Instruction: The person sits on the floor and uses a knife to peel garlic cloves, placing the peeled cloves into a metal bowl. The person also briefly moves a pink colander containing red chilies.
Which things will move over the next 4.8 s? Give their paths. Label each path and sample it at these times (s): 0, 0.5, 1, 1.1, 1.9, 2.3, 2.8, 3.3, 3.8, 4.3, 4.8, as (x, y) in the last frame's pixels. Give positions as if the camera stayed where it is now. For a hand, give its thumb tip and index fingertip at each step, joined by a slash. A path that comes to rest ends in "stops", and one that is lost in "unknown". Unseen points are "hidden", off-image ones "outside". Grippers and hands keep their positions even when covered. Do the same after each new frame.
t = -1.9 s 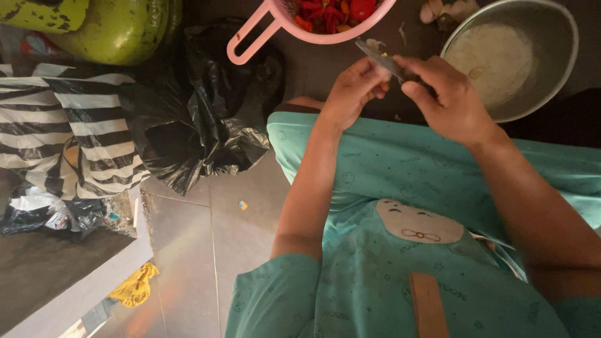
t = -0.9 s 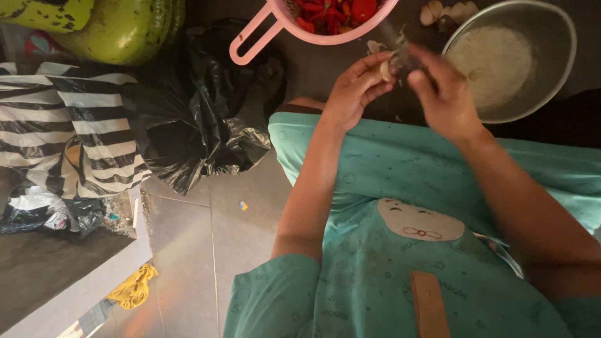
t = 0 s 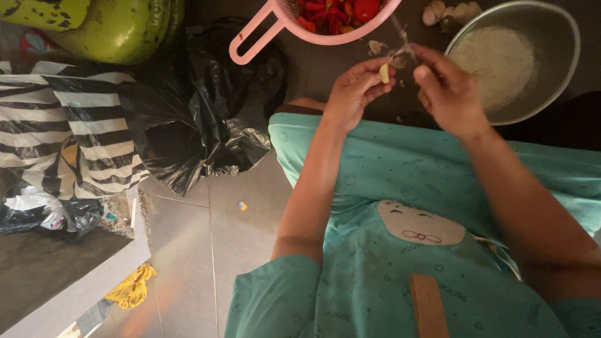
steel kitchen knife: (408, 47) (377, 78) (400, 67) (383, 66) (387, 74) (376, 78) (376, 76) (395, 56) (381, 76) (376, 79) (398, 53)
small garlic clove: (384, 73) (380, 64) (389, 66) (390, 63) (373, 54) (376, 62) (379, 63) (381, 71) (380, 62) stops
left hand: (378, 71)/(389, 60) (374, 68)/(382, 55) (385, 74)/(391, 57) (386, 77)/(388, 55) (366, 60)/(371, 44) (368, 64)/(374, 54) (367, 67)/(375, 57) (372, 70)/(380, 63) (369, 66)/(375, 55) (369, 67)/(377, 59) (374, 67)/(378, 56)
right hand: (411, 77)/(409, 53) (389, 100)/(393, 62) (410, 82)/(411, 50) (402, 90)/(402, 57) (397, 88)/(405, 58) (390, 94)/(390, 63) (390, 97)/(393, 58) (402, 77)/(401, 51) (394, 91)/(401, 57) (390, 94)/(390, 62) (411, 77)/(415, 66)

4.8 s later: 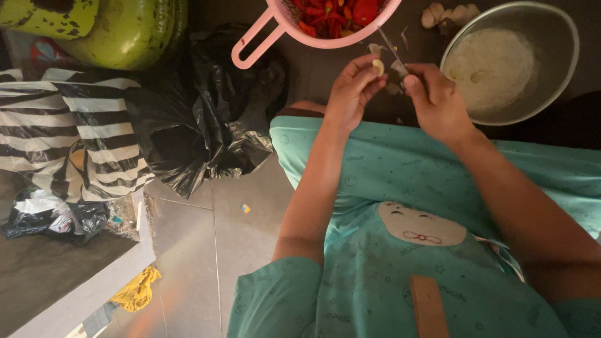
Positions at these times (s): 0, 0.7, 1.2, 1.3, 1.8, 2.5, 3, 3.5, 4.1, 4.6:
steel kitchen knife: (396, 56) (445, 71) (506, 63) (506, 58) (418, 45) (418, 60) (395, 74) (392, 75) (396, 78) (390, 81)
small garlic clove: (378, 67) (439, 71) hidden hidden hidden hidden hidden hidden hidden hidden
left hand: (373, 71)/(377, 59) (449, 93)/(438, 64) (413, 47)/(427, 28) (400, 37)/(418, 13) (398, 69)/(400, 55) (398, 75)/(395, 62) (387, 67)/(394, 50) (386, 72)/(393, 63) (388, 68)/(396, 54) (384, 69)/(397, 62)
right hand: (410, 80)/(414, 69) (457, 90)/(462, 79) (523, 57)/(495, 77) (522, 54)/(491, 68) (414, 74)/(418, 56) (407, 76)/(407, 66) (407, 93)/(409, 58) (403, 92)/(408, 64) (409, 99)/(417, 61) (406, 97)/(405, 67)

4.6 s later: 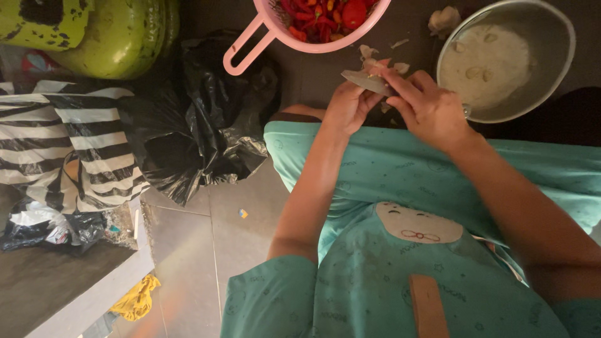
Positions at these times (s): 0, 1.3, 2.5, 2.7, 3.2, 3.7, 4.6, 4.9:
steel kitchen knife: (375, 84) (404, 54) (381, 72) (380, 67) (378, 76) (380, 77) (394, 52) (390, 58)
garlic clove: (375, 69) (394, 79) (384, 63) (378, 73) (383, 68) (377, 67) (375, 67) (372, 67)
left hand: (370, 71)/(383, 64) (389, 82)/(395, 69) (382, 81)/(380, 58) (382, 81)/(376, 60) (381, 82)/(382, 54) (384, 86)/(384, 69) (368, 69)/(379, 55) (371, 71)/(376, 55)
right hand: (392, 100)/(388, 70) (415, 76)/(406, 59) (392, 93)/(395, 61) (393, 91)/(394, 67) (394, 98)/(405, 55) (394, 95)/(394, 62) (405, 74)/(403, 53) (397, 75)/(396, 50)

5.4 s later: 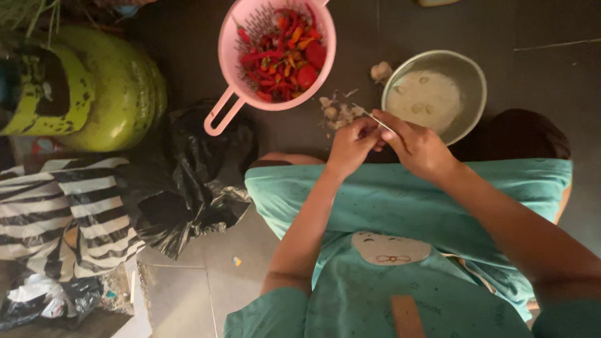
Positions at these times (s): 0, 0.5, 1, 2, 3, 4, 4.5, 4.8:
steel kitchen knife: (385, 127) (437, 98) (456, 89) (377, 115) (355, 140) (354, 139) (349, 136) (351, 134)
garlic bulb: (381, 71) (381, 71) (378, 94) (373, 130) (385, 119) stops
plump garlic clove: (331, 113) (331, 113) (332, 116) (333, 120) (355, 127) stops
left hand: (381, 129)/(382, 129) (423, 130)/(419, 123) (377, 92)/(376, 66) (339, 121)/(330, 109) (349, 128)/(356, 119) (347, 125)/(353, 116) (345, 128)/(352, 122) (349, 133)/(353, 123)
right hand: (384, 135)/(380, 111) (431, 109)/(428, 114) (445, 101)/(431, 98) (373, 133)/(383, 112) (365, 152)/(362, 125) (363, 153)/(368, 119) (358, 149)/(361, 121) (364, 148)/(363, 122)

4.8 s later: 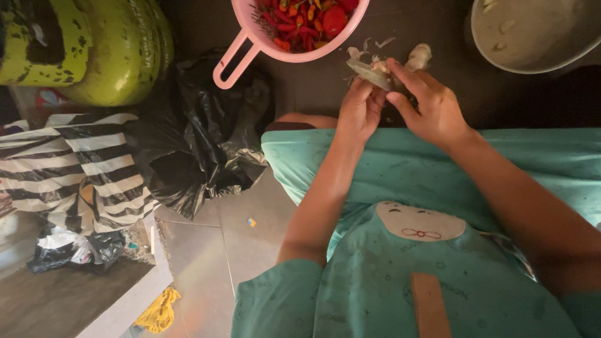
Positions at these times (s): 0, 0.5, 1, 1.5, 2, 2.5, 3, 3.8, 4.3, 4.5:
steel kitchen knife: (377, 78) (386, 69) (387, 94) (399, 62) (403, 76) (415, 57) (395, 71) (522, 6) outside outside
plump garlic clove: (379, 67) (383, 72) (387, 77) (391, 86) (389, 81) (375, 73) (395, 79) (470, 25) outside outside
left hand: (372, 78)/(378, 66) (377, 77)/(383, 65) (379, 78)/(391, 66) (385, 85)/(392, 76) (387, 90)/(388, 73) (375, 74)/(377, 63) (392, 86)/(387, 78) (458, 29)/(467, 11) (530, 6)/outside (543, 4)/outside
right hand: (392, 95)/(393, 61) (400, 86)/(401, 61) (401, 109)/(410, 61) (410, 87)/(409, 58) (414, 90)/(407, 71) (424, 73)/(423, 50) (405, 88)/(403, 64) (543, 16)/(504, 29) (566, 9)/outside (570, 1)/outside

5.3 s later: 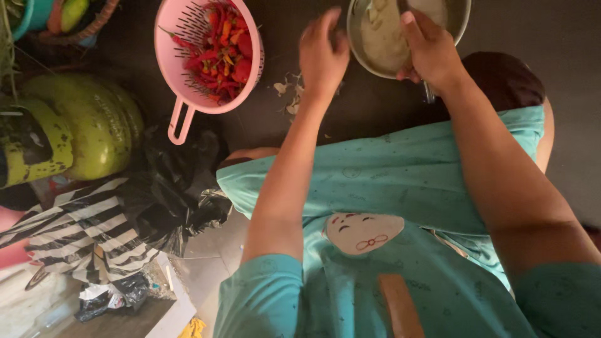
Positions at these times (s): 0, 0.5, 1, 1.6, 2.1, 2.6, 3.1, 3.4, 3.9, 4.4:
steel kitchen knife: (405, 9) (333, 75) (341, 71) (344, 81) (309, 102) (335, 70) (312, 102) (339, 99) (337, 80) (323, 109)
garlic bulb: hidden (330, 95) (337, 100) (337, 104) (340, 108) (343, 113) (343, 113) (343, 113) (343, 113) hidden
slender garlic clove: hidden hidden hidden (316, 88) (319, 87) (329, 95) (327, 90) (334, 98) (328, 95) (326, 96)
left hand: (349, 43)/(342, 15) (321, 85)/(333, 85) (334, 97)/(330, 86) (315, 85)/(320, 85) (314, 94)/(322, 83) (321, 100)/(330, 86) (321, 101)/(326, 87) (331, 105)/(335, 96) (323, 99)/(326, 83) (320, 99)/(325, 95)
right hand: (405, 16)/(403, 13) (332, 103)/(332, 75) (335, 89)/(334, 88) (335, 101)/(339, 89) (328, 112)/(317, 87) (346, 89)/(342, 68) (334, 112)/(322, 91) (344, 106)/(339, 86) (348, 93)/(344, 86) (337, 119)/(337, 86)

